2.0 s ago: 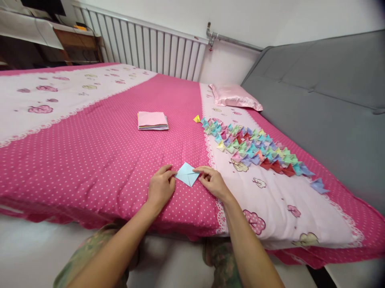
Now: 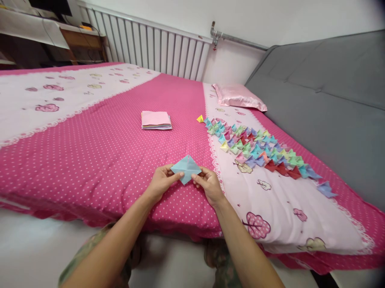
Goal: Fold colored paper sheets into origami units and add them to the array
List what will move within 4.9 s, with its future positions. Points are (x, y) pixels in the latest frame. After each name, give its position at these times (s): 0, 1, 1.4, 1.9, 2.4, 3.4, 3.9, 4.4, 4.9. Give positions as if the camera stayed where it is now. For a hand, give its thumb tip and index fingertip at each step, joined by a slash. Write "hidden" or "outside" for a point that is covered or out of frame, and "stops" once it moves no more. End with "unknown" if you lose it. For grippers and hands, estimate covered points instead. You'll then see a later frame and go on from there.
light blue origami paper: (186, 169) (185, 172) (183, 172) (183, 173) (183, 171) (187, 170) (188, 170) (187, 174) (186, 178)
left hand: (185, 173)/(185, 171) (187, 177)/(185, 175) (187, 179)/(185, 175) (189, 180)/(188, 178) (188, 180)/(188, 176) (190, 181)/(190, 174) (190, 182)/(186, 176) (187, 179)/(189, 177) (188, 178)/(188, 174)

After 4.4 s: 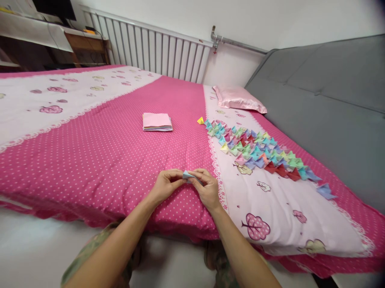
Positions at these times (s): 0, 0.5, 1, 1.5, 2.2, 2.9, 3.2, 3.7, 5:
light blue origami paper: (188, 175) (187, 178) (186, 178) (191, 173) (188, 173) (188, 175) (189, 176) (194, 181) (202, 175)
left hand: (187, 180)/(190, 178) (188, 179)/(189, 175) (183, 172)/(185, 174) (190, 180)/(190, 178) (185, 173)/(186, 172) (184, 173)/(186, 171) (187, 175)/(189, 173) (190, 179)/(188, 174) (197, 185)/(196, 183)
right hand: (191, 178)/(189, 171) (191, 178)/(187, 175) (189, 180)/(187, 180) (196, 175)/(193, 175) (193, 178)/(190, 173) (194, 178)/(190, 176) (191, 179)/(192, 169) (190, 179)/(188, 172) (204, 173)/(202, 166)

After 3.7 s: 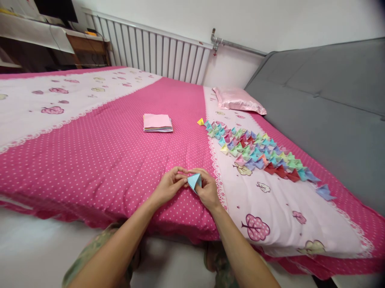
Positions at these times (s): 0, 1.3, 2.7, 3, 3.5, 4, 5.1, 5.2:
light blue origami paper: (194, 182) (202, 175) (189, 178) (192, 181) (194, 181) (194, 180) (195, 183) (195, 183)
left hand: (191, 179)/(188, 174) (197, 185)/(196, 184) (192, 182)/(189, 177) (195, 185)/(193, 180) (198, 187)/(197, 190) (198, 187)/(198, 189) (199, 190)/(198, 194) (199, 190)/(198, 196)
right hand: (191, 180)/(188, 173) (204, 174)/(202, 167) (193, 177)/(193, 172) (196, 174)/(197, 177) (199, 173)/(200, 178) (194, 177)/(192, 179) (198, 173)/(200, 185) (197, 174)/(199, 185)

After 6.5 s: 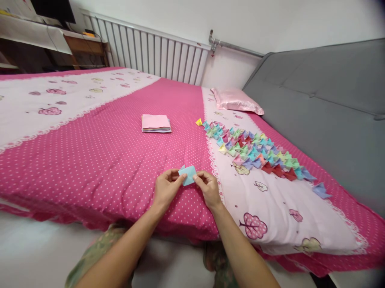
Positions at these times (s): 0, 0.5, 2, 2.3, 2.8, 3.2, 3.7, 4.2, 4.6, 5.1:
light blue origami paper: (188, 175) (185, 183) (182, 187) stops
left hand: (186, 174)/(181, 171) (187, 180)/(188, 188) (184, 177)/(184, 186) (186, 177)/(188, 186) (188, 183)/(190, 189) (187, 181)/(188, 189) (188, 180)/(189, 187) (187, 178)/(189, 186) (186, 177)/(189, 183) (185, 177)/(189, 183)
right hand: (195, 176)/(194, 179) (189, 180)/(191, 185) (184, 187)/(181, 184) (183, 185)/(182, 184) (185, 184)/(184, 184) (189, 180)/(189, 175) (189, 180)/(186, 177) (187, 182)/(185, 177) (189, 181)/(189, 183) (192, 179)/(191, 187)

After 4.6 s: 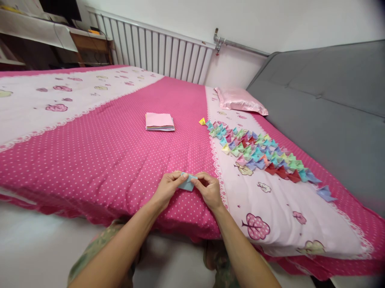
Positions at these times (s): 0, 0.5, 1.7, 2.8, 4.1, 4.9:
light blue origami paper: (188, 183) (187, 184) (195, 179) (193, 171) stops
left hand: (190, 175)/(193, 182) (189, 175)/(193, 181) (193, 182)/(190, 184) (190, 177)/(189, 179) (191, 179)/(188, 178) (190, 179)/(189, 168)
right hand: (192, 179)/(193, 181) (196, 178)/(194, 186) (194, 180)/(194, 181) (194, 179)/(199, 168) (194, 178)/(194, 172) (196, 178)/(199, 167)

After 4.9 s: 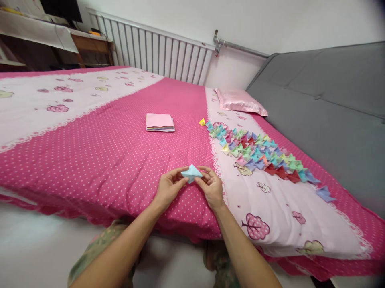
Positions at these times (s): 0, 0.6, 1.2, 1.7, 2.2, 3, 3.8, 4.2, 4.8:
left hand: (190, 179)/(190, 168) (192, 181)/(193, 171) (192, 181)/(193, 173) (190, 179)/(193, 174) (190, 179)/(192, 178) (191, 179)/(189, 179) (190, 180)/(193, 180) (189, 177)/(193, 174) (189, 177)/(189, 176)
right hand: (196, 178)/(199, 168) (195, 179)/(200, 171) (196, 180)/(202, 173) (194, 179)/(198, 174) (196, 179)/(193, 177) (198, 176)/(196, 177) (197, 178)/(195, 180) stops

